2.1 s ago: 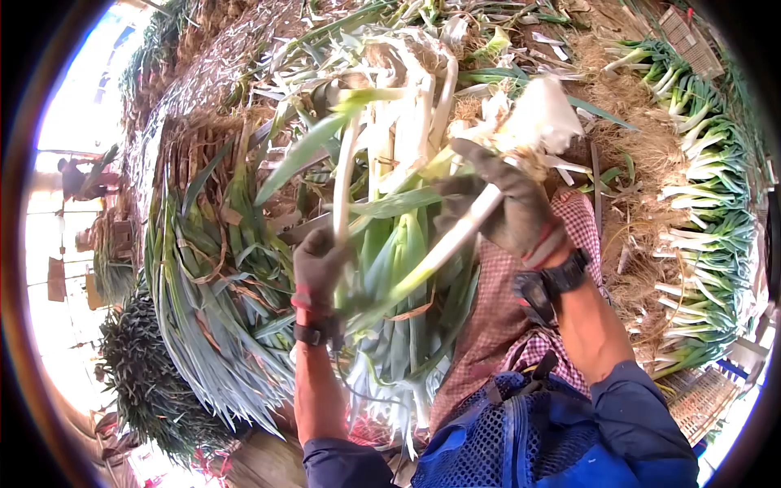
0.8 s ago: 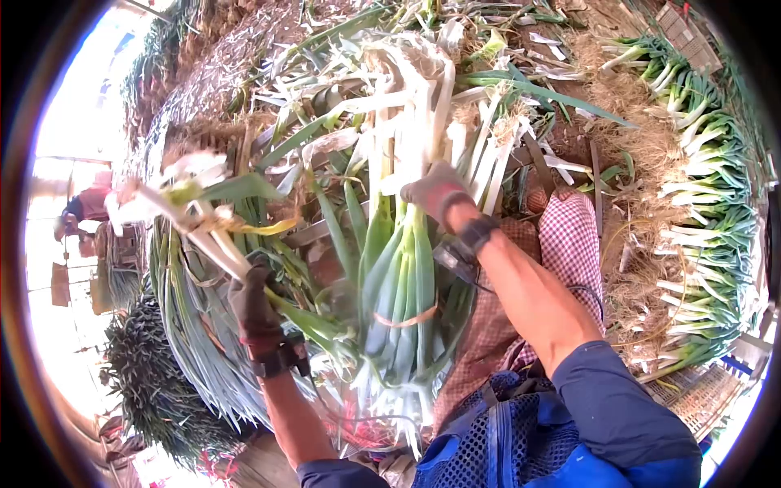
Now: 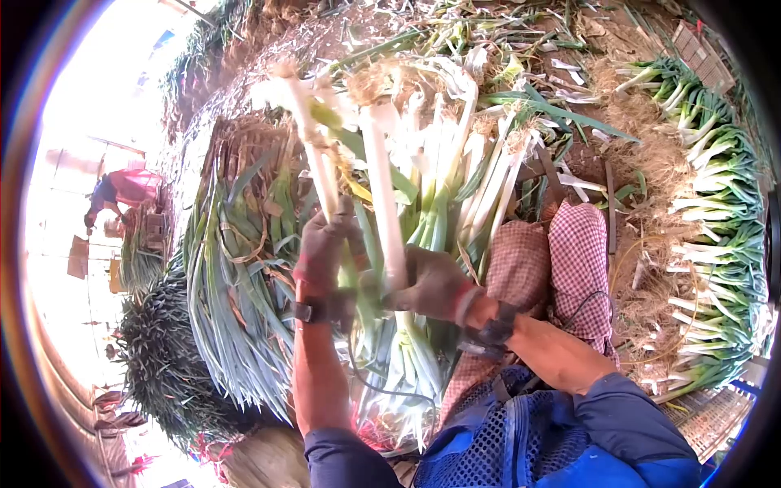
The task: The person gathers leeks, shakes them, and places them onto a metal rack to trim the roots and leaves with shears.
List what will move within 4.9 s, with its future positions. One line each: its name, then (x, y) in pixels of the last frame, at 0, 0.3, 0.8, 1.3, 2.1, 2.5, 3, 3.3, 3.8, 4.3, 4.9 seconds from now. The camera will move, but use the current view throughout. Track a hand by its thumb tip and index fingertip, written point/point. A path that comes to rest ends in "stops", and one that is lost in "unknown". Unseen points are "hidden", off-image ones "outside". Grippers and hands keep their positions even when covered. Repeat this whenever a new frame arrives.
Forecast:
small bunch of leeks: (366, 268) (371, 259) (364, 298) (390, 304) (370, 316) (394, 305) (425, 307) (426, 318) (357, 170) (372, 200) (438, 198)
loose leek leaves and skin: hidden hidden (348, 166) (527, 76) hidden hidden hidden hidden hidden hidden hidden
left hand: (346, 197)/(353, 214) (398, 229)/(375, 206) (396, 305)/(382, 267) (406, 321)/(394, 295) (399, 319)/(382, 300) (415, 309)/(395, 295) (449, 311)/(415, 300) (445, 336)/(430, 296) (453, 334)/(446, 306) (397, 242)/(366, 234) (520, 357)/(502, 349)
right hand: (386, 296)/(392, 269) (382, 308)/(394, 274) (364, 241)/(357, 199) (533, 53)/(538, 68) (394, 225)/(405, 190) (461, 101)/(464, 70) (494, 73)/(493, 60) (417, 292)/(417, 289) (495, 34)/(460, 26) (533, 74)/(506, 55) (516, 144)/(513, 134)

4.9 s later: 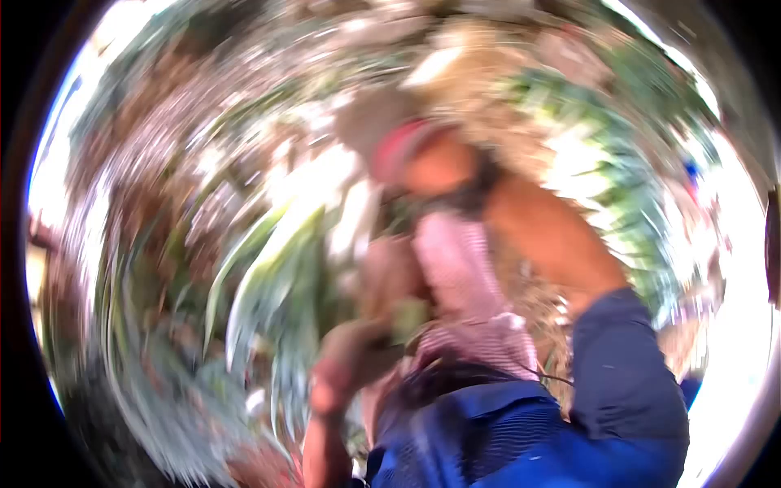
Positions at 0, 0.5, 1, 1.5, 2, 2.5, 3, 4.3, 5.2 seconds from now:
small bunch of leeks: (299, 213) (562, 86) (635, 197) hidden hidden hidden hidden hidden hidden
bunch of long leeks: hidden hidden hidden (366, 243) (357, 244) (373, 260) (364, 271) (360, 269) (343, 299)
left hand: (409, 341)/(392, 341) (314, 343)/(307, 342) (313, 344)/(308, 335) (329, 263)/(319, 253) (346, 249)/(345, 247) (343, 243)/(332, 244) (368, 300)/(367, 290) (303, 302)/(296, 283) (205, 264)/(184, 249)
right hand: (357, 156)/(355, 149) (631, 159)/(631, 152) (599, 197)/(602, 206) (432, 180)/(435, 186) (357, 212)/(372, 217) (401, 198)/(395, 200) (373, 214)/(367, 211) (368, 211)/(355, 205) (360, 227)/(347, 218)

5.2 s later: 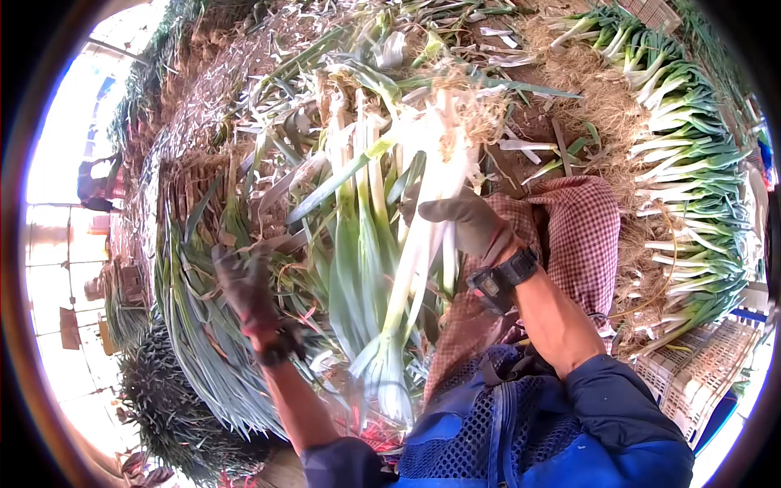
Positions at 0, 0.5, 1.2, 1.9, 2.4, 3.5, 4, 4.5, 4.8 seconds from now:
bunch of long leeks: (405, 293) (380, 277) (369, 301) (338, 299) (360, 302) (425, 117) (453, 85) (653, 41) (764, 189)
loose leek leaves and skin: hidden hidden (423, 50) (317, 25) (415, 76) hidden hidden hidden hidden
left hand: (255, 250)/(232, 237) (389, 255)/(369, 225) (407, 306)/(386, 278) (349, 281)/(332, 262) (372, 281)/(356, 258) (334, 299)/(313, 281) (467, 274)/(476, 232) unknown
right hand: (424, 206)/(409, 193) (389, 287)/(385, 229) (457, 39)/(456, 28) outside (435, 27)/(433, 39) unknown

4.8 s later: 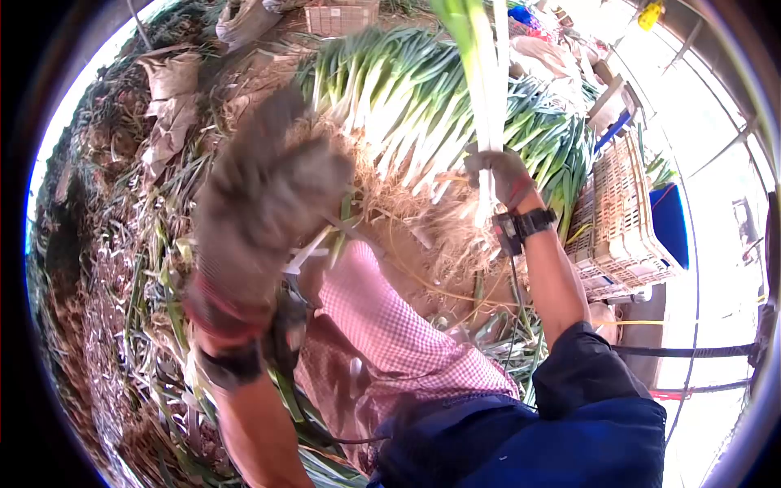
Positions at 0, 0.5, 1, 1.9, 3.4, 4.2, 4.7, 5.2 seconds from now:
bunch of long leeks: (486, 67) (471, 138) hidden hidden hidden hidden hidden hidden
thick bunch of leeks: hidden hidden (250, 401) (252, 405) (256, 396) (211, 428) (233, 439) (228, 424)
left hand: (227, 158)/(287, 96) (245, 412)/(245, 407) (247, 403)/(241, 403) (260, 379)/(251, 385) (255, 376)/(254, 376) (188, 394)/(189, 384) (178, 418)/(186, 415) (195, 380)/(203, 383)
right hand: (473, 152)/(467, 147) (396, 199)/(397, 201) (250, 372)/(256, 362) (220, 325)/(224, 315) (254, 365)/(255, 366) (226, 413)/(219, 403) (240, 389)/(240, 397) (244, 417)/(239, 415)

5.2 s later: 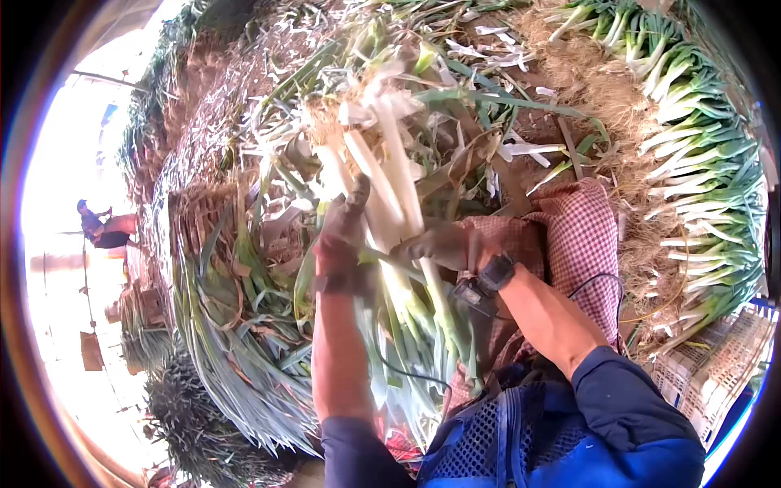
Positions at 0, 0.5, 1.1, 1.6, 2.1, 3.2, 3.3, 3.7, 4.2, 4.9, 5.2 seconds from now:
thick bunch of leeks: (403, 268) (335, 273) (348, 300) (353, 285) (340, 346) (335, 350) (336, 335) (353, 323) (354, 319) (375, 318) (421, 299)
clump of leek leaves and skins: hidden hidden hidden (328, 160) (443, 65) (413, 82) (361, 90) (369, 102) (396, 123) hidden hidden
left hand: (372, 183)/(369, 190) (326, 242)/(316, 186) (323, 267)/(315, 237) (339, 264)/(321, 226) (329, 313)/(331, 289) (325, 327)/(323, 284) (325, 324)/(322, 279) (347, 299)/(340, 260) (341, 293)/(338, 253) (371, 279)/(373, 256) (438, 256)/(439, 248)
right hand: (402, 262)/(392, 254) (309, 300)/(319, 250) (363, 205)/(368, 82) (343, 173)/(339, 130) (456, 40)/(451, 29) (421, 44)/(429, 41) (362, 71)/(354, 61) (373, 64)/(378, 62) (357, 230)/(363, 222) (434, 98)/(434, 106) (450, 139)/(444, 146)

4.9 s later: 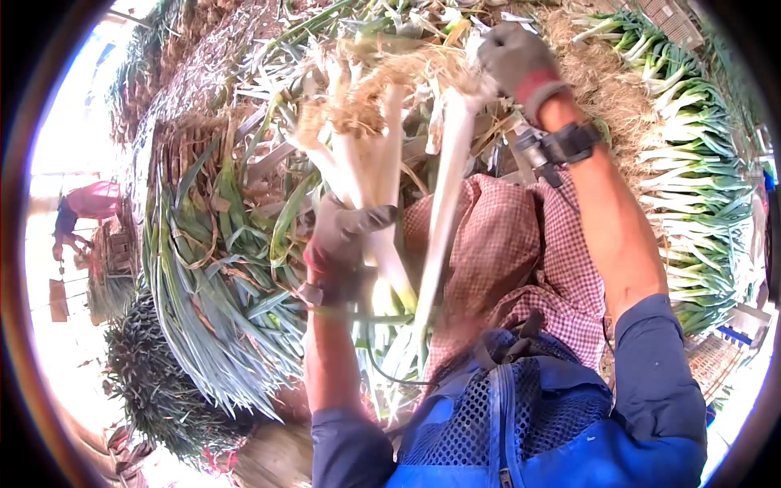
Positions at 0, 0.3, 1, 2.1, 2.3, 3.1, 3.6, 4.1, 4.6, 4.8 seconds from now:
thick bunch of leeks: (384, 250) (432, 240) (442, 229) (445, 237) (468, 241) (459, 268) (460, 213) outside outside (598, 10)
left hand: (392, 201)/(389, 184) (458, 195)/(457, 190) (466, 189)/(455, 176) (453, 170)/(459, 168) (496, 209)/(480, 176) (455, 241)/(495, 199) (425, 198)/(431, 168) (353, 217)/(351, 208) (452, 147)/(448, 125) (505, 139)/(497, 108)
right hand: (483, 45)/(478, 53) (508, 73)/(497, 81) (482, 143)/(495, 157) (445, 184)/(442, 179) (482, 218)/(499, 216) (514, 196)/(474, 181) (588, 74)/(535, 42) unknown

